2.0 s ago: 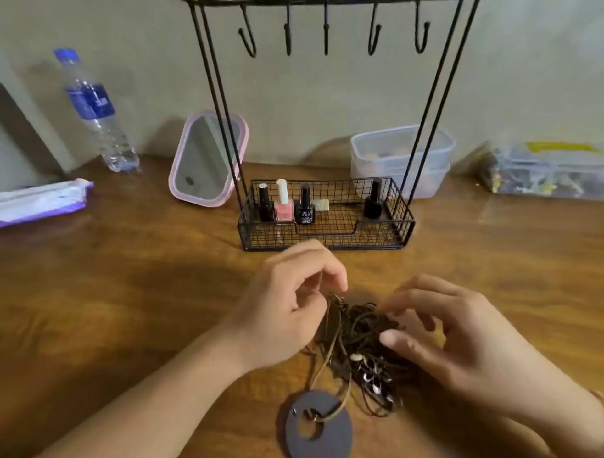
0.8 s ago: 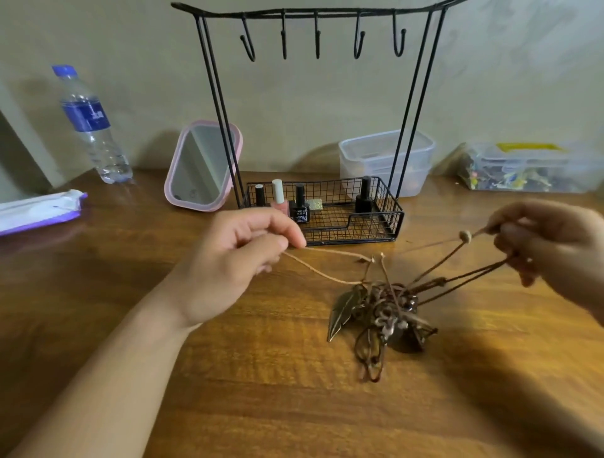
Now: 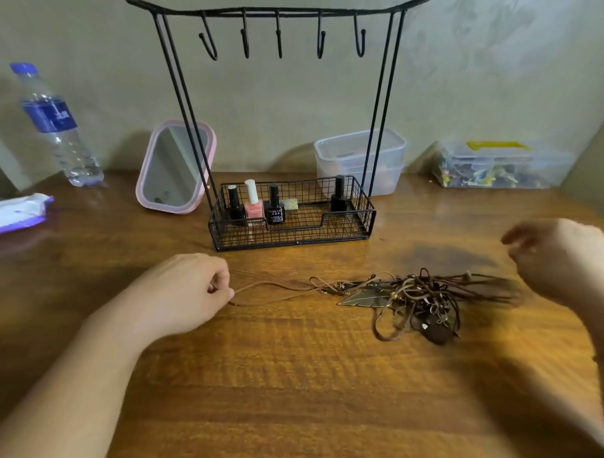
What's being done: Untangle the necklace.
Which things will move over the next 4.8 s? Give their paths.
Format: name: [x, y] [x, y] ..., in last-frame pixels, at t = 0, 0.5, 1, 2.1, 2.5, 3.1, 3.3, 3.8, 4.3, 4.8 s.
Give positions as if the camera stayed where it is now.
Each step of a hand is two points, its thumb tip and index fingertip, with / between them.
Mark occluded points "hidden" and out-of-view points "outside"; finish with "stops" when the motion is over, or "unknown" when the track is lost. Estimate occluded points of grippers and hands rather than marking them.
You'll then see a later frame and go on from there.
tan cord necklace with dark disc pendant: [269, 291] [193, 301] [310, 307] [306, 293] [322, 332] [444, 256] [509, 306] [545, 318] [490, 327] [476, 320]
brown cord necklace with leaf pendant: [396, 295] [352, 299] [368, 301] [390, 305] stops
black cord necklace with silver flower pendant: [429, 307] [429, 307] [429, 307] [429, 307] [429, 307] [429, 307] [429, 307] [429, 307] [429, 307] [384, 317]
black cord necklace with square metal pendant: [435, 328] [434, 330] [432, 333] [427, 330] [427, 330] [427, 330] [427, 330] [427, 330] [427, 330] [265, 276]
left hand: [238, 285]/[230, 295] [328, 299]/[327, 298] [301, 304]/[281, 313] [276, 304]/[300, 275] [280, 312]/[319, 281] [233, 273]/[280, 265] [214, 257]/[261, 261] [164, 240]/[212, 237] [189, 248]/[236, 237] [185, 238]/[228, 233]
right hand: [517, 255]/[504, 249] [344, 290]/[343, 288] [385, 300]/[417, 324] [378, 246]/[376, 249] [409, 244]/[399, 242] unknown

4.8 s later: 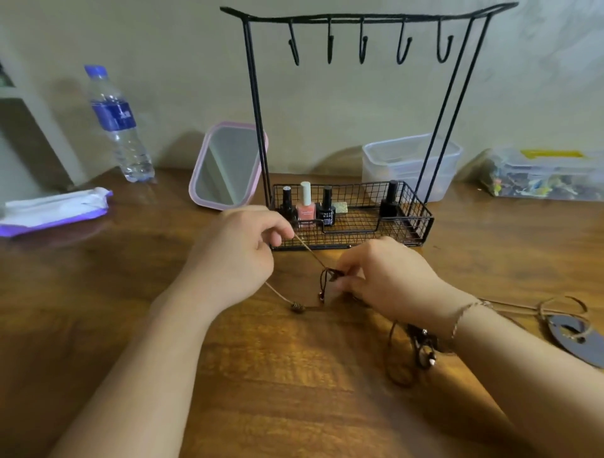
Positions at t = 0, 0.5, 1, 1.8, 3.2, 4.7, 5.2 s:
tan cord necklace with dark disc pendant: [576, 338] [583, 339] [590, 335] [353, 309] [562, 330] [328, 318] [328, 318]
brown cord necklace with leaf pendant: [425, 338] [421, 325] [427, 324] [437, 324] [409, 329] [447, 322] [440, 348]
black cord necklace with silver flower pendant: [452, 330] [426, 334] [426, 320] [433, 317] [411, 328] [434, 339] [428, 339]
black cord necklace with square metal pendant: [330, 279] [384, 289] [395, 276] [393, 275] [391, 293] [444, 275] [391, 256]
left hand: [255, 236]/[297, 234] [376, 280]/[377, 265] [383, 272]/[381, 278] [376, 268]/[361, 268] [381, 276]/[376, 261] [401, 298]/[393, 257] [320, 206]/[351, 233]
right hand: [329, 278]/[335, 279] [375, 252]/[370, 276] [409, 255]/[394, 261] [426, 273]/[442, 279] [385, 274]/[374, 276] [490, 230]/[468, 229] [391, 293]/[380, 296]

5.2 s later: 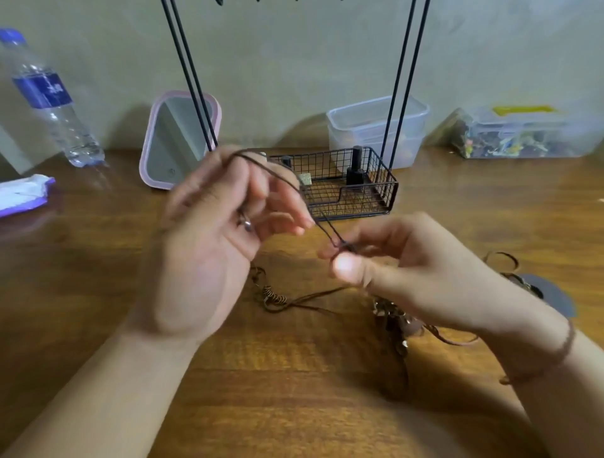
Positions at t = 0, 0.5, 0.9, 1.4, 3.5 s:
tan cord necklace with dark disc pendant: [545, 296] [545, 296] [545, 296] [311, 305] hidden
brown cord necklace with leaf pendant: [396, 319] [384, 307] [362, 298] [377, 289] hidden
black cord necklace with silver flower pendant: [387, 310] [376, 297] [358, 293] [371, 281] hidden
black cord necklace with square metal pendant: [321, 222] [308, 246] [317, 261] [361, 276] hidden
left hand: [244, 170]/[274, 199] [157, 174]/[148, 190] [247, 211]/[229, 197] [315, 250]/[330, 253] unknown
right hand: [332, 265]/[327, 270] [361, 294]/[354, 283] [360, 284]/[347, 270] [377, 267]/[356, 263] unknown

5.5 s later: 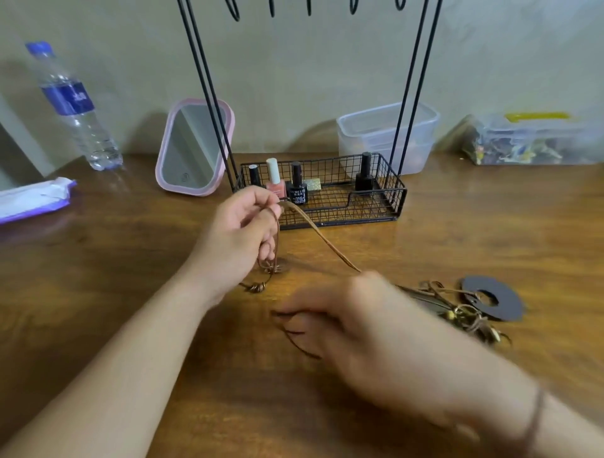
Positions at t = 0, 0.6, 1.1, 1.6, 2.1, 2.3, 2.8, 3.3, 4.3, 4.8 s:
tan cord necklace with dark disc pendant: hidden [483, 304] [517, 250] [361, 242] [480, 248] stops
brown cord necklace with leaf pendant: [439, 304] [439, 304] [439, 304] [439, 304] [409, 301] [420, 287] [477, 260] [450, 218] hidden hidden
black cord necklace with silver flower pendant: hidden [343, 373] [343, 373] [343, 373] [343, 373] [343, 373] [343, 373] [338, 341] hidden hidden
black cord necklace with square metal pendant: hidden [368, 380] [368, 380] [368, 380] [368, 380] [368, 380] [368, 380] [362, 364] hidden hidden

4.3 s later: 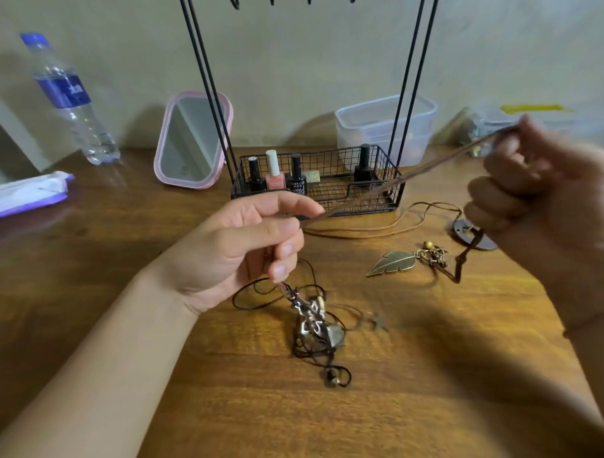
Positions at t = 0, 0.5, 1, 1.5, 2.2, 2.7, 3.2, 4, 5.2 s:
brown cord necklace with leaf pendant: hidden hidden hidden [441, 259] [374, 269] [337, 249] [364, 209] [342, 266] [530, 261]
black cord necklace with square metal pendant: hidden hidden hidden [235, 313] [232, 314] [232, 314] [232, 314] [232, 314] [254, 313]

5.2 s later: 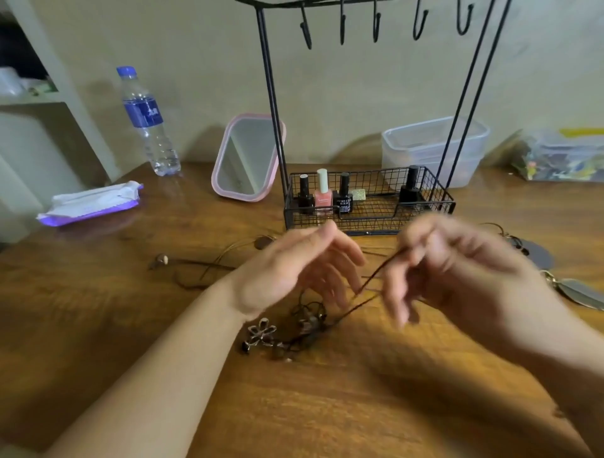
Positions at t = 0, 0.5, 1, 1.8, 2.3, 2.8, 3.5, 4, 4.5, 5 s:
black cord necklace with silver flower pendant: [261, 332] [318, 345] [315, 335] stops
black cord necklace with square metal pendant: [313, 321] [489, 241] [390, 296] [374, 263] [363, 268] [371, 282] [367, 281] [344, 231] [339, 237] [343, 228]
left hand: [332, 227]/[356, 267] [366, 293]/[360, 312] [418, 308]/[424, 280] [392, 276]/[394, 254] [368, 241]/[387, 249] [372, 273]/[385, 243] [360, 267]/[384, 240] [336, 229]/[339, 220] [273, 200]/[265, 199] [260, 197]/[259, 196]
right hand: [422, 235]/[411, 268] [578, 151]/[591, 154] [485, 178]/[487, 192] [436, 235]/[436, 242] [385, 276]/[385, 258] [384, 277]/[378, 264] [385, 273]/[377, 268] [399, 274]/[394, 262] [404, 282]/[411, 271] [427, 235]/[410, 217]

